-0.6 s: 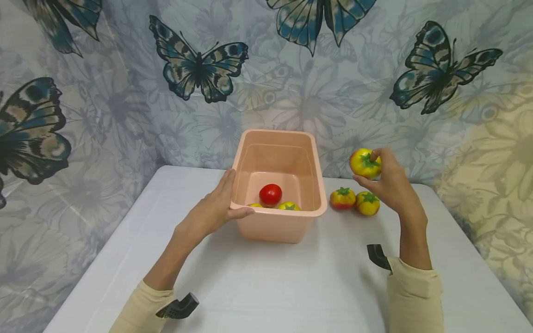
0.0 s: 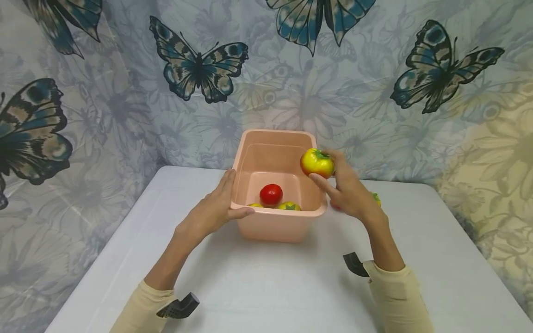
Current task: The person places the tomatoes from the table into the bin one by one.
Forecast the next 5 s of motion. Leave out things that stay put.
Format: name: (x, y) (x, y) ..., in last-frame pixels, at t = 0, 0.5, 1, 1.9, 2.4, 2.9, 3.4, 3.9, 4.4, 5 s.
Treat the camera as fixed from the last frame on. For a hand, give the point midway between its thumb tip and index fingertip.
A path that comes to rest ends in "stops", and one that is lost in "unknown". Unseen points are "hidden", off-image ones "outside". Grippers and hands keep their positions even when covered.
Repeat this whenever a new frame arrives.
yellow-red toy tomato: (316, 164) (270, 201) stops
yellow-red toy tomato: (376, 199) (376, 199) (376, 199) (376, 199) (376, 199) (376, 199) (368, 201) (371, 200) (376, 177) (370, 167)
right hand: (324, 165) (327, 164) (341, 163) (374, 167) (380, 184) (376, 197) (377, 200) (380, 199) (383, 178) (370, 165)

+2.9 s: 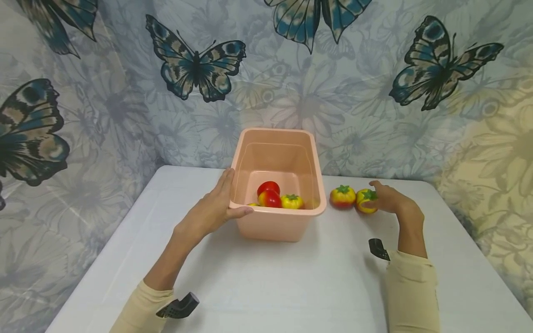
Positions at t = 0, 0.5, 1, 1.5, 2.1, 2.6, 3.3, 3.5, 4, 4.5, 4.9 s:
yellow-red toy tomato: (366, 201) (366, 200) (369, 198) (374, 176) (367, 165) (360, 162) (302, 172) (293, 190) (290, 182) stops
right hand: (375, 195) (376, 198) (380, 197) (382, 176) (369, 163) (361, 161) (311, 169) (311, 169) (334, 161) (356, 163) (358, 180)

